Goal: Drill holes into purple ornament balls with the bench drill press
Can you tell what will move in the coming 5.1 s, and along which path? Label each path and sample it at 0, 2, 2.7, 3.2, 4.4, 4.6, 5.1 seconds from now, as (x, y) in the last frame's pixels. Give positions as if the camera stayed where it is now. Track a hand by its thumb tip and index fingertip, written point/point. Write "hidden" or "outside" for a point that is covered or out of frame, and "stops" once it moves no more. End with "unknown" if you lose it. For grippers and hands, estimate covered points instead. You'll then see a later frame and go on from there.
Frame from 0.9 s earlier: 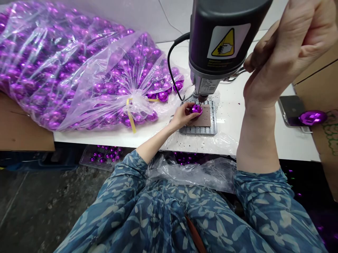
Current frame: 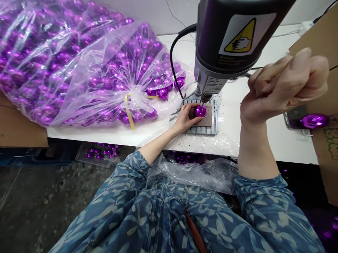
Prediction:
purple ornament ball: (163, 93) (160, 93) (187, 111) (196, 110) (201, 112) stops
drill press feed lever: (252, 70) (256, 66) (256, 67) (257, 68) (255, 70) (252, 72) (247, 78)
left hand: (203, 117)/(199, 106) (169, 95)/(166, 89) (188, 112)/(186, 104) (195, 111)/(196, 101) (203, 119)/(199, 106) stops

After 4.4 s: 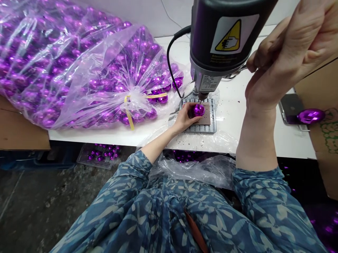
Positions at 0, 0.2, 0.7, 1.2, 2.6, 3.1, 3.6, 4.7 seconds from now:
purple ornament ball: (162, 96) (162, 96) (162, 96) (162, 96) (162, 96) (162, 86) (180, 106) (199, 111)
drill press feed lever: (246, 67) (243, 68) (240, 75) (238, 76) hidden hidden (250, 68) (249, 66)
left hand: (202, 117)/(197, 105) (202, 117)/(197, 105) (202, 117)/(197, 106) (202, 117)/(197, 106) (171, 113)/(178, 108) (166, 86)/(160, 79) (182, 103)/(179, 101) (201, 118)/(198, 104)
right hand: outside/(282, 42) (307, 17)/(274, 57) (275, 73)/(263, 90) (258, 87)/(251, 101) unknown

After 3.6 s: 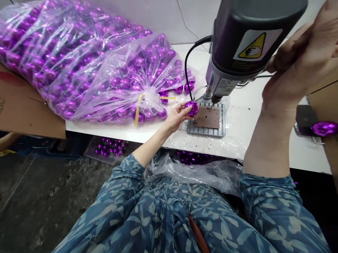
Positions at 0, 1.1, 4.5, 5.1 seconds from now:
purple ornament ball: (192, 108) (209, 114) hidden hidden
purple ornament ball: hidden hidden (178, 100) (200, 108)
drill press feed lever: (267, 76) (266, 74) hidden (267, 66)
left hand: (193, 106)/(190, 104) (210, 122)/(208, 108) (178, 96)/(179, 93) (201, 109)/(198, 104)

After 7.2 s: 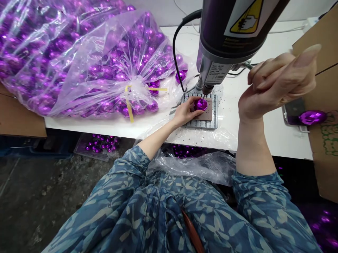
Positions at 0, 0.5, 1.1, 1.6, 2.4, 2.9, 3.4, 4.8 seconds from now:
purple ornament ball: (201, 105) (202, 105) (202, 104) (182, 156) hidden hidden hidden hidden
purple ornament ball: (181, 76) (181, 76) (181, 76) (181, 76) (183, 72) (161, 93) (185, 102) (202, 106)
drill press feed lever: (249, 66) (247, 68) (259, 54) hidden hidden hidden hidden (263, 47)
left hand: (203, 112)/(200, 98) (202, 112)/(201, 98) (202, 112)/(200, 99) (186, 161)/(188, 153) (185, 80)/(188, 76) (158, 87)/(166, 93) (188, 97)/(185, 98) (201, 113)/(200, 99)
right hand: (305, 56)/(274, 63) (280, 75)/(267, 93) outside/(296, 22) outside outside unknown

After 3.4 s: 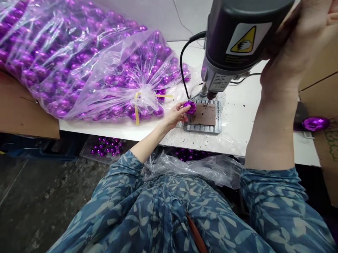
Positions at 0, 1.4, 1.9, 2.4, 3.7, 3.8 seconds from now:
purple ornament ball: (190, 108) (206, 111) (205, 111) (206, 111) (203, 111) (200, 112)
drill press feed lever: hidden (260, 62) (256, 69) (249, 76) hidden hidden
left hand: (193, 104)/(189, 104) (204, 118)/(204, 105) (205, 118)/(203, 106) (205, 118)/(203, 105) (206, 118)/(200, 107) (204, 120)/(197, 110)
right hand: outside/(299, 15) outside/(293, 31) (334, 4)/(290, 35) (293, 62)/(268, 87) unknown

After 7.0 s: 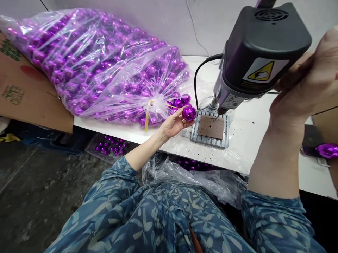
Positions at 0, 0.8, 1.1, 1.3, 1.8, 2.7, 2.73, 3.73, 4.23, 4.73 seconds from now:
purple ornament ball: (189, 114) (195, 124) (200, 121) (206, 121) (211, 122) (213, 124) (213, 124) (213, 124) (192, 169) hidden
purple ornament ball: (185, 100) (185, 100) (185, 100) (185, 100) (185, 100) (185, 100) (185, 100) (185, 100) (185, 100) (187, 108)
drill press feed lever: (275, 92) (274, 89) (272, 91) (272, 91) (273, 92) (263, 98) (263, 99) (265, 97) hidden hidden
left hand: (185, 106)/(191, 107) (195, 117)/(197, 120) (203, 119)/(200, 115) (208, 120)/(204, 115) (211, 128)/(211, 117) (213, 131)/(211, 120) (213, 131)/(211, 120) (214, 131)/(210, 120) (199, 182)/(196, 171) (190, 107)/(189, 102)
right hand: (337, 17)/(318, 67) outside/(320, 62) outside/(318, 65) outside/(318, 65) outside/(320, 65) (315, 82)/(290, 105) (312, 85)/(288, 106) (306, 68)/(291, 100) unknown

